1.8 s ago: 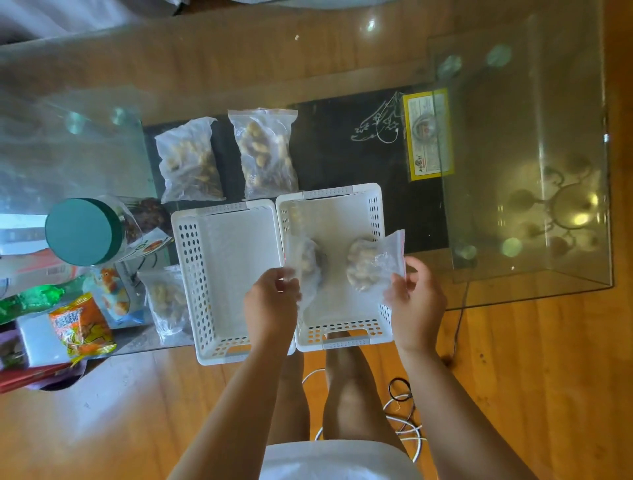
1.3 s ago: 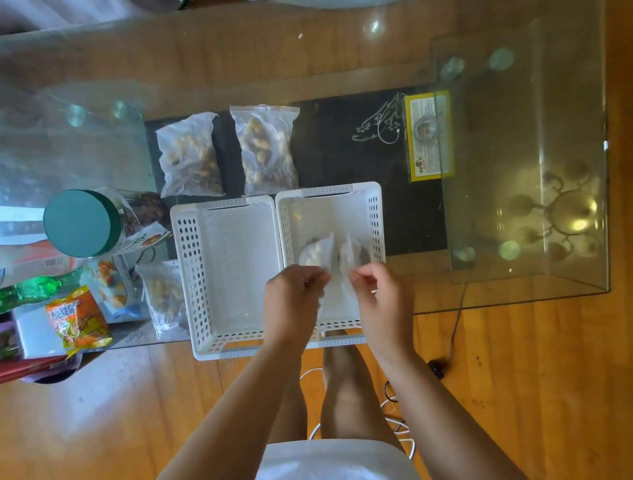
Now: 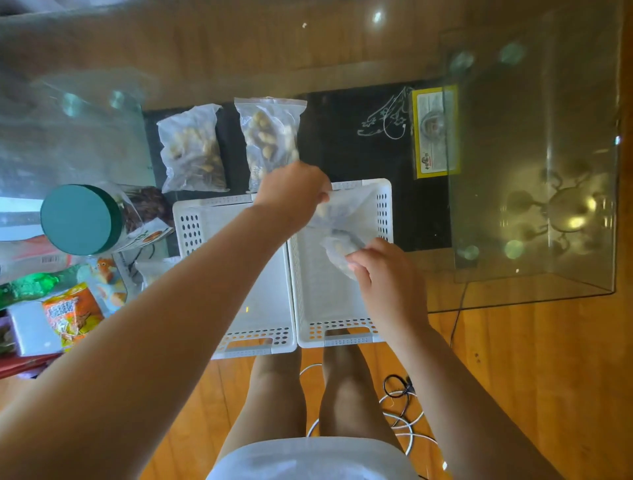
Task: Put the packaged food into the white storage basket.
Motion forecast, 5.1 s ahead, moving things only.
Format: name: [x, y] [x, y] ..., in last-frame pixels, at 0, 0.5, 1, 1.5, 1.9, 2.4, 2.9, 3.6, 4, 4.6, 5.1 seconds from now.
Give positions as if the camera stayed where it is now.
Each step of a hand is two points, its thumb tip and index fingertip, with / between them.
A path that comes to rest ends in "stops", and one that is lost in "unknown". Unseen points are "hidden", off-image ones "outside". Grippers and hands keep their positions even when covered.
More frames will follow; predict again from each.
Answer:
clear bag of peanuts: [341, 209] [330, 205] [323, 202] stops
clear bag of peanuts: [342, 250] [313, 243] [324, 241] stops
clear bag of peanuts: [192, 149] [192, 149] [192, 149] [192, 149] [188, 155] [223, 126] [232, 125] [247, 129] [254, 123] [344, 293] [355, 322]
clear bag of peanuts: [270, 137] [270, 137] [270, 137] [270, 137] [270, 149] [296, 124] [323, 129] [346, 122] [368, 112] [450, 236] [332, 299]
left hand: [319, 186]/[326, 186] [304, 192]/[306, 180] [232, 128]/[242, 132] [174, 108]/[186, 93] [187, 126]/[184, 117] [216, 138]/[217, 122] [194, 103]/[204, 105] [227, 140]/[219, 129] [226, 112]/[217, 133] [304, 316]/[318, 301] [322, 339]/[328, 341]
right hand: [354, 262]/[350, 260] [321, 238]/[321, 230] [297, 172]/[287, 171] [265, 115]/[262, 84] [270, 117]/[267, 123] [294, 119]/[296, 111] [342, 116]/[342, 117] [351, 117]/[350, 110] [384, 105]/[395, 128] [486, 234]/[476, 228] [348, 305]/[341, 309]

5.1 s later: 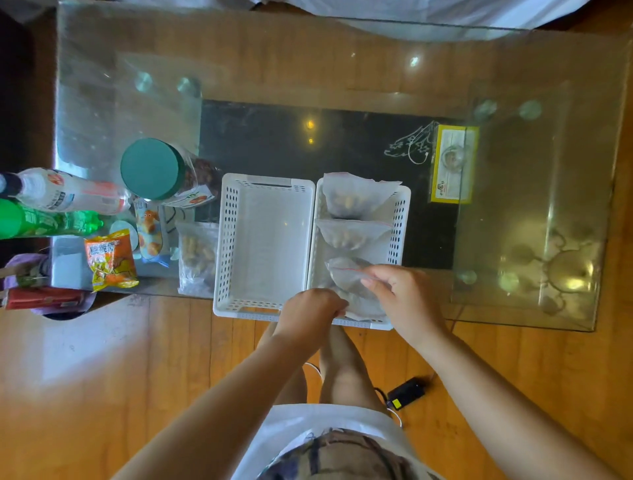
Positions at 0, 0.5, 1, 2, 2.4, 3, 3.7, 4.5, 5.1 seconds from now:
clear bag of peanuts: [360, 304] [356, 297] [346, 290] stops
clear bag of peanuts: [347, 274] [337, 264] [346, 262] stops
clear bag of peanuts: [198, 258] [198, 258] [198, 258] [198, 258] [194, 264] [182, 281] [450, 273] [464, 280] [446, 260]
left hand: [332, 308]/[335, 313] [332, 289]/[338, 298] [303, 275]/[304, 262] [183, 282]/[184, 270] [180, 295]/[185, 279] [146, 271]/[172, 253] [392, 283]/[402, 256] [372, 264]/[378, 247] [359, 262]/[372, 250]
right hand: [363, 276]/[355, 280] [348, 261]/[339, 253] [328, 318]/[318, 303] [186, 237]/[184, 228] [199, 235]/[198, 229] [198, 281]/[191, 280] [461, 274]/[460, 277] [465, 286]/[477, 279] [458, 267]/[451, 259]

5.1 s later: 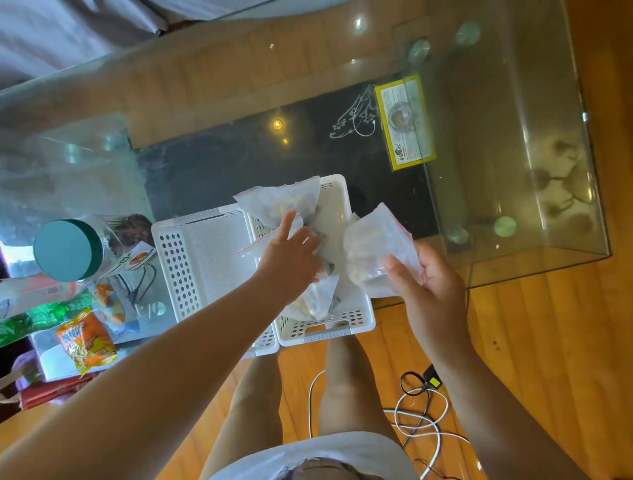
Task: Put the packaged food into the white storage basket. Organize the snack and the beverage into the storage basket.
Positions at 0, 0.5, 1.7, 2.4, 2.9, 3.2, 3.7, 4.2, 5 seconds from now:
clear bag of peanuts: [380, 251] [342, 256] [344, 257] [335, 259] stops
orange snack packet: [86, 340] [86, 340] [86, 340] [86, 340] [86, 340] [84, 346] [110, 365] [182, 290] [196, 290]
long light-blue snack packet: [112, 305] [112, 305] [112, 305] [112, 305] [104, 289] [106, 298] [147, 343] [234, 270] [240, 263]
left hand: [312, 272]/[325, 253] [303, 277]/[314, 257] [290, 292]/[288, 288] [89, 352]/[96, 344] [81, 339]/[88, 341] [85, 346]/[79, 348] [119, 365]/[106, 358] [193, 289]/[180, 289] [213, 310]/[200, 278]
right hand: [390, 258]/[385, 248] [345, 257]/[349, 255] [355, 255]/[360, 248] [105, 314]/[96, 303] [104, 313]/[122, 292] [103, 324]/[120, 304] [148, 388]/[153, 357] [226, 297]/[247, 282] [234, 317]/[234, 279]

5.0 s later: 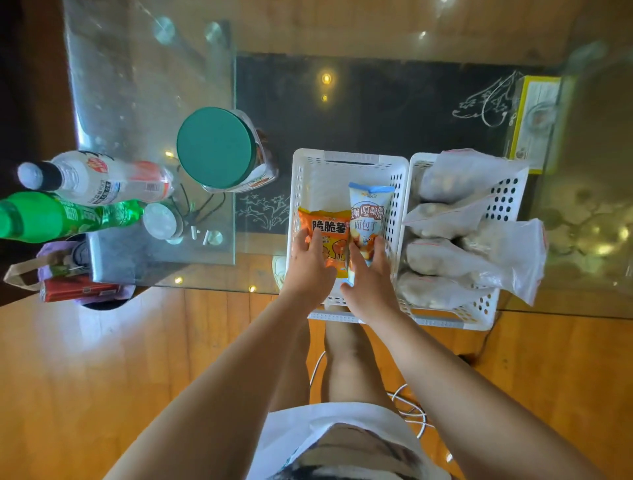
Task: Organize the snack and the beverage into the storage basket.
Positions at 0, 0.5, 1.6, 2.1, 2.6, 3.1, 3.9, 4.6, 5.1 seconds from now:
orange snack packet: [328, 239] [318, 242] [284, 259] stops
long light-blue snack packet: [368, 223] [351, 224] stops
clear jar with green lid: [224, 149] [224, 149] [194, 230] [184, 254] [186, 266] [186, 266] [186, 266] [220, 258] [221, 254]
green bottle with yellow cap: [54, 217] [54, 217] [32, 217] [14, 218] [38, 216] [54, 202] [191, 196] stops
white-labelled bottle with black cap: [99, 179] [99, 179] [99, 179] [99, 179] [99, 179] [145, 182] [247, 201] stops
left hand: [330, 264]/[316, 225] [300, 247]/[298, 221] outside/[5, 212] outside/[6, 190] outside/[20, 189] outside/[38, 173] [162, 195]/[193, 166] [220, 266]/[218, 248] [222, 260]/[221, 240]
right hand: [345, 277]/[352, 238] [331, 253]/[339, 223] [186, 246]/[205, 188] [184, 270]/[209, 218] [97, 230]/[114, 166] [129, 195]/[106, 162] [237, 218]/[229, 183] [239, 217]/[233, 172] [244, 218]/[232, 171]

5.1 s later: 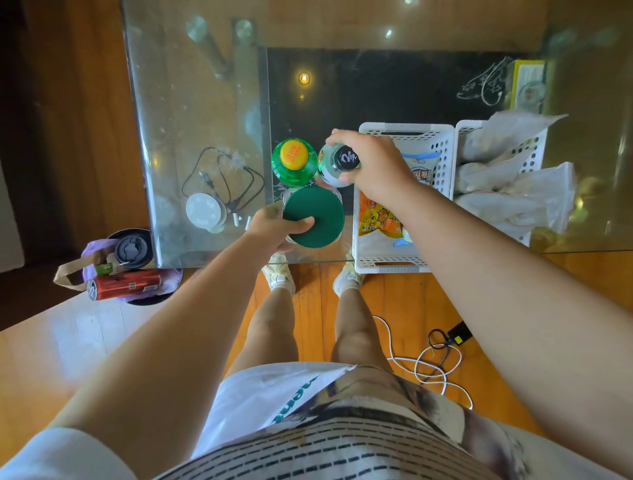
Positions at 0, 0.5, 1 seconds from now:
left hand: [312, 222]/[301, 209] [317, 222]/[307, 208] [314, 214]/[292, 195]
right hand: [342, 177]/[329, 139] [343, 174]/[326, 137] [340, 187]/[354, 120]

